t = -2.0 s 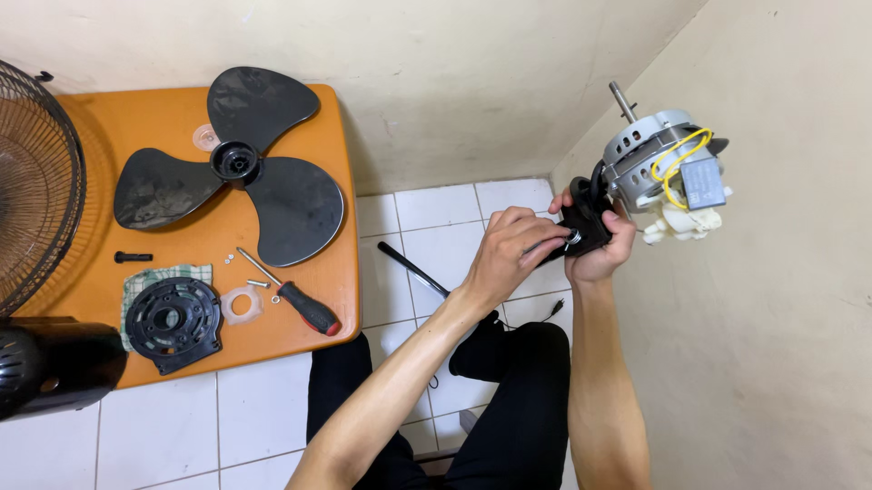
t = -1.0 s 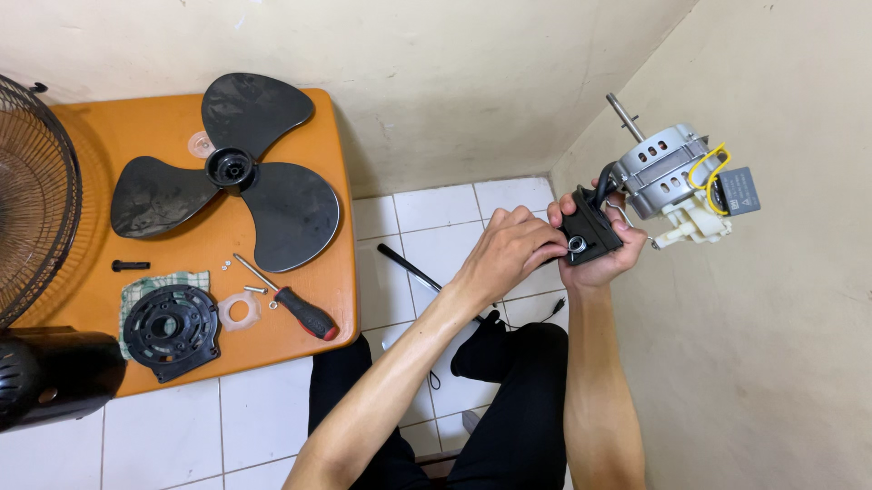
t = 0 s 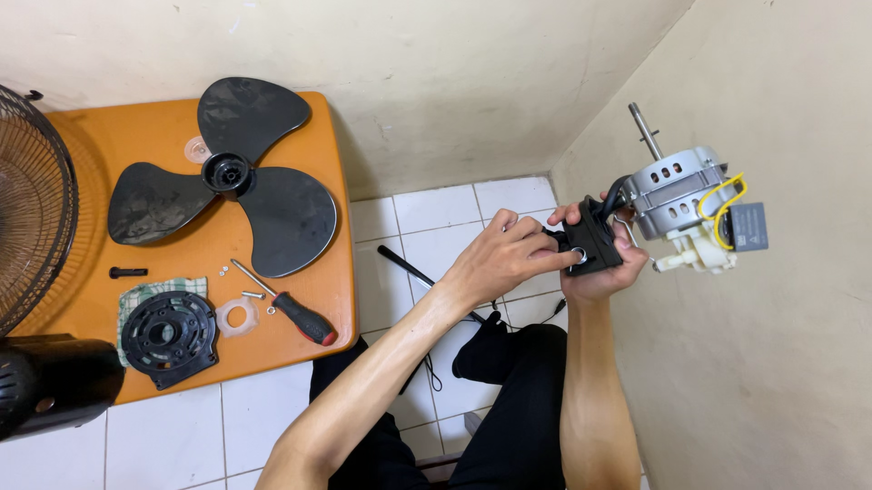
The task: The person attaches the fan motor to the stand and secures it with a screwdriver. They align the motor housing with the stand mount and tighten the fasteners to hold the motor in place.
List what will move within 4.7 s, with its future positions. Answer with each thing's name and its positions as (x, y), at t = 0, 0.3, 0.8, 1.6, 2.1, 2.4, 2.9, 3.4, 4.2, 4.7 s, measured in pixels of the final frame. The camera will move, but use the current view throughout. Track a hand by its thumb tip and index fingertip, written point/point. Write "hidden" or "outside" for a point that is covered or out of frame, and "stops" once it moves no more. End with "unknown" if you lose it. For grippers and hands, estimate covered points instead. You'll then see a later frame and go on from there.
grey fan motor with yellow wires and black bracket: (676, 199) (670, 194) (664, 187) (663, 186) (660, 188) (659, 186) (652, 184) (646, 188) (644, 187) (630, 190)
small metal torsion spring: (579, 256) (577, 256) (576, 252) (574, 253) (573, 256) (571, 255) (568, 256) (563, 256) (562, 252) (499, 242)
left hand: (543, 256)/(578, 257) (543, 251)/(578, 255) (546, 247)/(582, 253) (542, 251)/(582, 256) (536, 274)/(567, 254) (534, 267)/(569, 241) (553, 269)/(552, 260) (551, 267)/(549, 256) (549, 264)/(545, 252) (491, 255)/(489, 245)
right hand: (626, 238)/(601, 195) (625, 236)/(596, 194) (626, 230)/(594, 194) (628, 231)/(591, 195) (626, 234)/(595, 198) (622, 231)/(588, 197) (619, 234)/(579, 192) (612, 235)/(580, 191) (608, 237)/(575, 196) (594, 239)/(568, 206)

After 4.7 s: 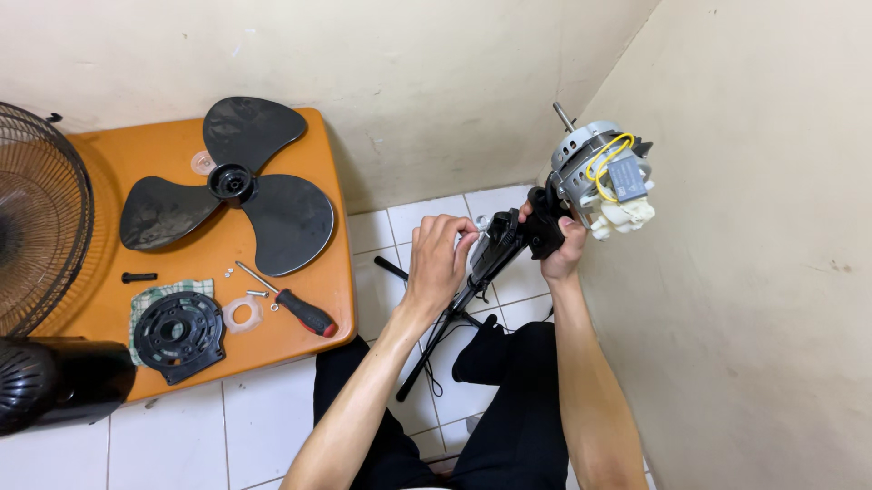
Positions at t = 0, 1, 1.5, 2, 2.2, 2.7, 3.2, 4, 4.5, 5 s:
grey fan motor with yellow wires and black bracket: (595, 174) (600, 173) (599, 171) (602, 165) (591, 170) (578, 175) (578, 159) (557, 136) (550, 141) (556, 148)
small metal torsion spring: (481, 223) (296, 279) (279, 303) (271, 311) stops
left hand: (476, 237)/(473, 228) (289, 299)/(280, 296) (272, 323)/(261, 321) (295, 308)/(275, 298) (373, 273)/(348, 248) (610, 266)/(554, 144) (595, 230)/(549, 110) (569, 198)/(526, 87) (559, 196)/(521, 98) (566, 202)/(532, 103)
right hand: (567, 220)/(544, 194) (573, 216)/(551, 194) (582, 213)/(564, 186) (574, 209)/(556, 181) (562, 215)/(540, 192) (542, 212)/(537, 187) (538, 201)/(551, 169) (522, 189)/(531, 165) (531, 199)/(535, 165) (537, 207)/(543, 175)

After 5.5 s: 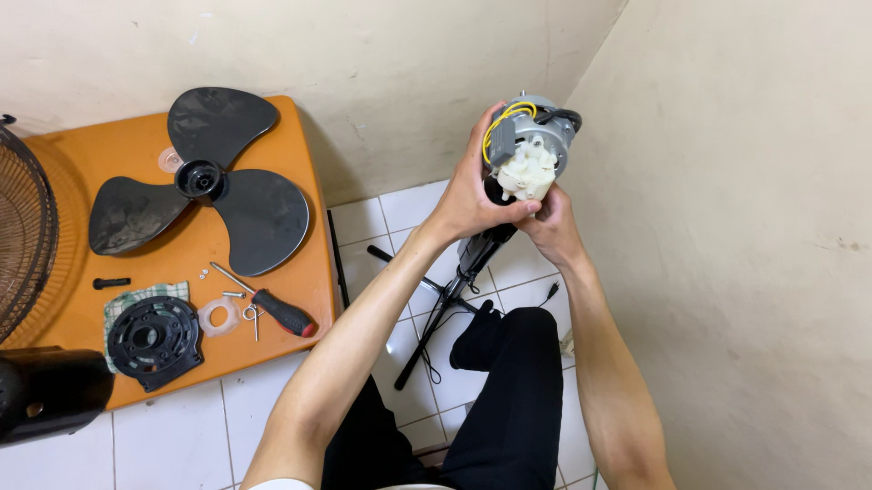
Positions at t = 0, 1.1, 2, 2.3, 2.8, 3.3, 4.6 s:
grey fan motor with yellow wires and black bracket: (527, 147) (520, 126) (532, 104) (527, 116) (519, 146) (487, 201) (487, 152)
left hand: (536, 206)/(501, 101) (534, 134)/(503, 100) (550, 102)/(509, 92) (522, 109)/(510, 98) (506, 175)/(491, 111) (500, 272)/(444, 164) (465, 177)/(478, 143)
right hand: (511, 208)/(518, 176) (518, 179)/(508, 167) (525, 156)/(512, 156) (531, 170)/(519, 163) (529, 213)/(521, 174) (523, 226)/(509, 204) (511, 234)/(516, 207)

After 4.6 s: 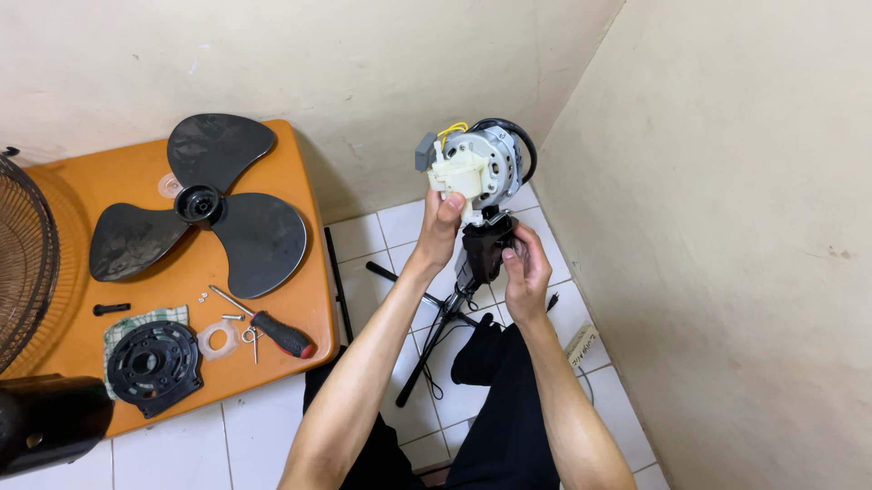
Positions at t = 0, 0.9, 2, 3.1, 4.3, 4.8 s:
grey fan motor with yellow wires and black bracket: (478, 169) (461, 166) (497, 139) (465, 171) (512, 174) (519, 182)
left hand: (456, 197)/(470, 160) (489, 226)/(399, 136) (522, 206)/(453, 98) (495, 234)/(425, 134) (515, 235)/(494, 127) (515, 251)/(496, 132)
right hand: (505, 249)/(510, 222) (505, 241)/(510, 203) (518, 201)/(509, 172) (509, 210)/(497, 190) (477, 249)/(505, 189) (477, 245)/(498, 206)

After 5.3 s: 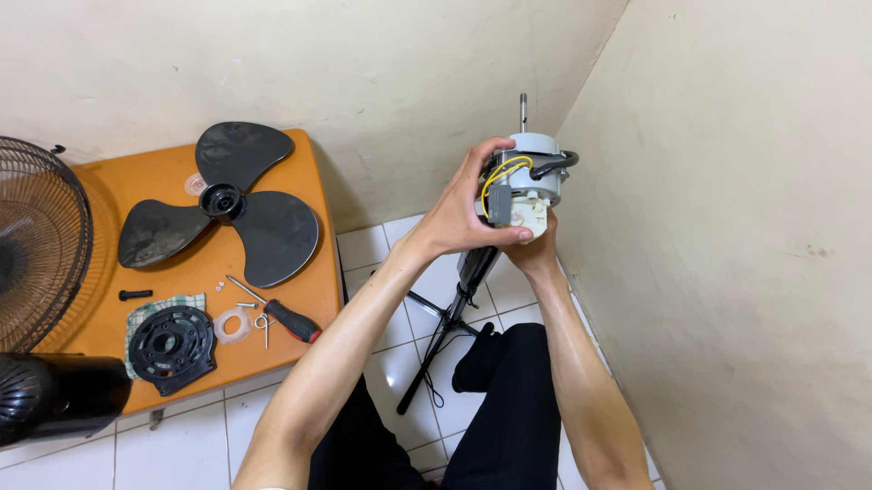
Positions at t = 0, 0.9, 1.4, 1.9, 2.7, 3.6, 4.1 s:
grey fan motor with yellow wires and black bracket: (525, 182) (505, 164) (505, 188) (510, 212) (514, 184) (500, 155) (492, 177)
left hand: (526, 237)/(508, 140) (505, 190)/(490, 122) (501, 233)/(482, 147) (509, 262)/(486, 171) (514, 203)/(496, 143) (495, 115)/(500, 132) (476, 136)/(497, 165)
right hand: (488, 215)/(498, 192) (470, 247)/(509, 186) (469, 247)/(502, 205) (475, 263)/(508, 224) (475, 259)/(517, 212) (503, 222)/(507, 201) (506, 203)/(505, 199)

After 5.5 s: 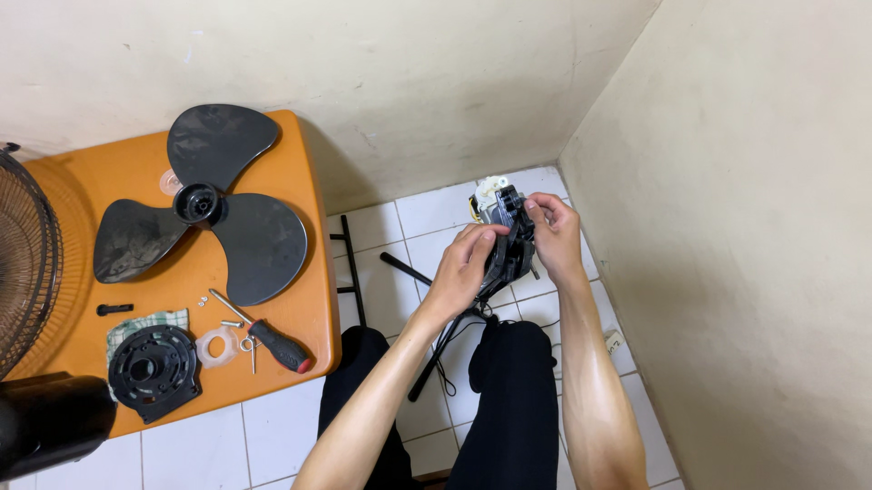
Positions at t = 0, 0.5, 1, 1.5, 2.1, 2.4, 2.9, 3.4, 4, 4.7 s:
grey fan motor with yellow wires and black bracket: (500, 214) (503, 215) (495, 218) (489, 222) (495, 223) (496, 222) (497, 224) (498, 225) (477, 232) (477, 232)
left hand: (489, 234)/(504, 234) (492, 230)/(507, 236) (478, 233)/(483, 227) (472, 231)/(461, 199) (478, 230)/(478, 200) (477, 233)/(474, 203) (477, 233)/(479, 204) (477, 235)/(477, 206) (457, 288)/(468, 276) (429, 345)/(423, 319)
right hand: (529, 202)/(525, 201) (529, 206)/(527, 206) (514, 200)/(510, 199) (506, 198)/(498, 198) (510, 195)/(500, 197) (523, 198)/(513, 197) (544, 242)/(518, 234) (564, 238)/(527, 216) (520, 281)/(548, 256) (556, 351)/(576, 325)

